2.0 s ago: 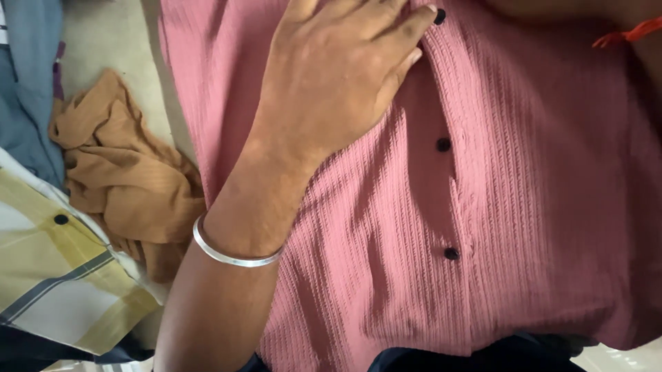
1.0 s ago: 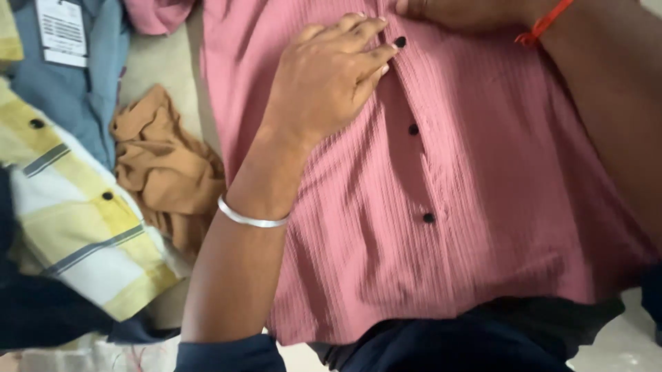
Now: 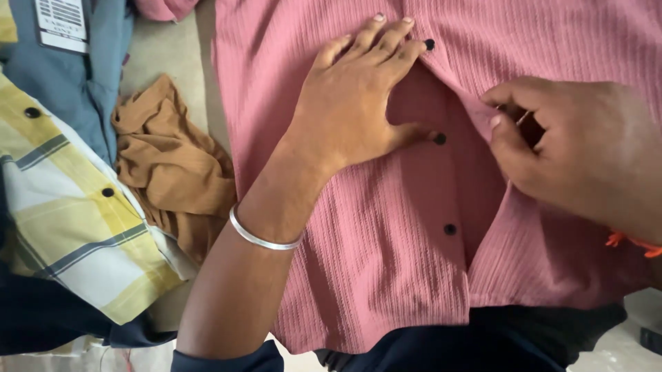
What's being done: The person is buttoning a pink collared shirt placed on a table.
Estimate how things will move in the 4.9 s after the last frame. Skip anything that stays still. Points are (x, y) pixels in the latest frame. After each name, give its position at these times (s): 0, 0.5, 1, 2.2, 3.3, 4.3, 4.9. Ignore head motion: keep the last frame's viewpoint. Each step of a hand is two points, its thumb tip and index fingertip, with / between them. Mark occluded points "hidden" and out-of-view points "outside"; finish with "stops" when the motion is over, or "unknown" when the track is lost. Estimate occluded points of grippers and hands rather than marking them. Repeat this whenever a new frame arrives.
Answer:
left hand: (434, 138)/(416, 41) (429, 133)/(417, 43) (432, 139)/(419, 44) (430, 143)/(417, 38) (419, 137)/(416, 137) (430, 135)/(432, 133) (446, 134)/(439, 123)
right hand: (495, 121)/(493, 98) (476, 218)/(470, 156) (519, 336)/(486, 328) (446, 151)/(471, 132) (464, 146)/(466, 124) (460, 148)/(460, 138) (471, 137)/(467, 124)

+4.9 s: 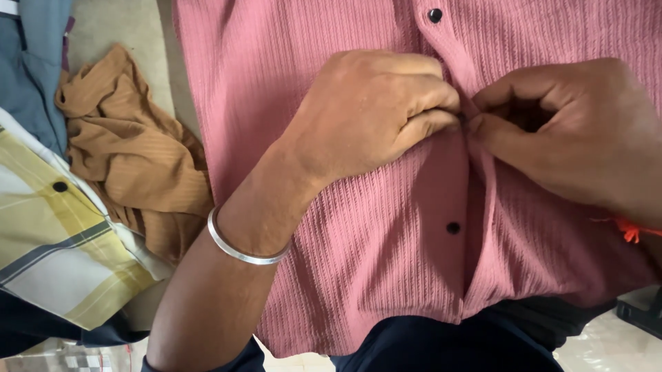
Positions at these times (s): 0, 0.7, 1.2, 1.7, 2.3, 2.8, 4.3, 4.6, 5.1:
left hand: (455, 124)/(446, 110) (459, 125)/(470, 83) (450, 117)/(453, 109) (453, 118)/(452, 105) (459, 119)/(457, 106) (444, 129)/(459, 111) (445, 128)/(460, 111) (441, 122)/(457, 112) (440, 116)/(456, 109)
right hand: (477, 125)/(473, 110) (473, 135)/(475, 109) (467, 139)/(474, 117) (466, 137)/(479, 114) (467, 140)/(481, 111) (468, 145)/(481, 117) (469, 143)/(483, 118) (463, 143)/(483, 123) (467, 143)/(482, 117)

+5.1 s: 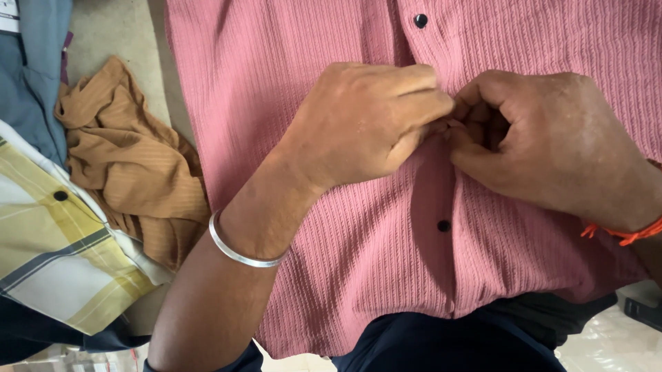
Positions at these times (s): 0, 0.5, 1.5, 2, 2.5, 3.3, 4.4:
pink button-up shirt: (437, 124) (436, 126) (436, 120) (438, 118) (439, 117) (428, 139) (428, 128)
left hand: (424, 116)/(439, 109) (422, 116)/(433, 107) (424, 104)/(448, 93) (426, 106)/(448, 88) (445, 108)/(446, 95) (415, 147)/(413, 154) (428, 121)/(431, 112)
right hand: (454, 142)/(468, 116) (451, 142)/(472, 118) (460, 129)/(467, 104) (460, 120)/(469, 89) (461, 116)/(469, 97) (445, 138)/(458, 131) (454, 139)/(477, 133)

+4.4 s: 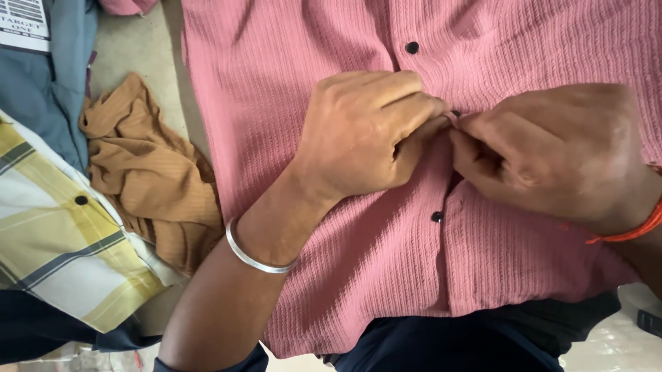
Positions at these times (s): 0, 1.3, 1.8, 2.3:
left hand: (434, 121)/(437, 112) (449, 119)/(458, 119) (444, 135)/(442, 138) (434, 120)/(452, 118)
right hand: (460, 138)/(483, 133) (472, 111)/(462, 109) (467, 126)/(463, 127) (463, 125)/(459, 117)

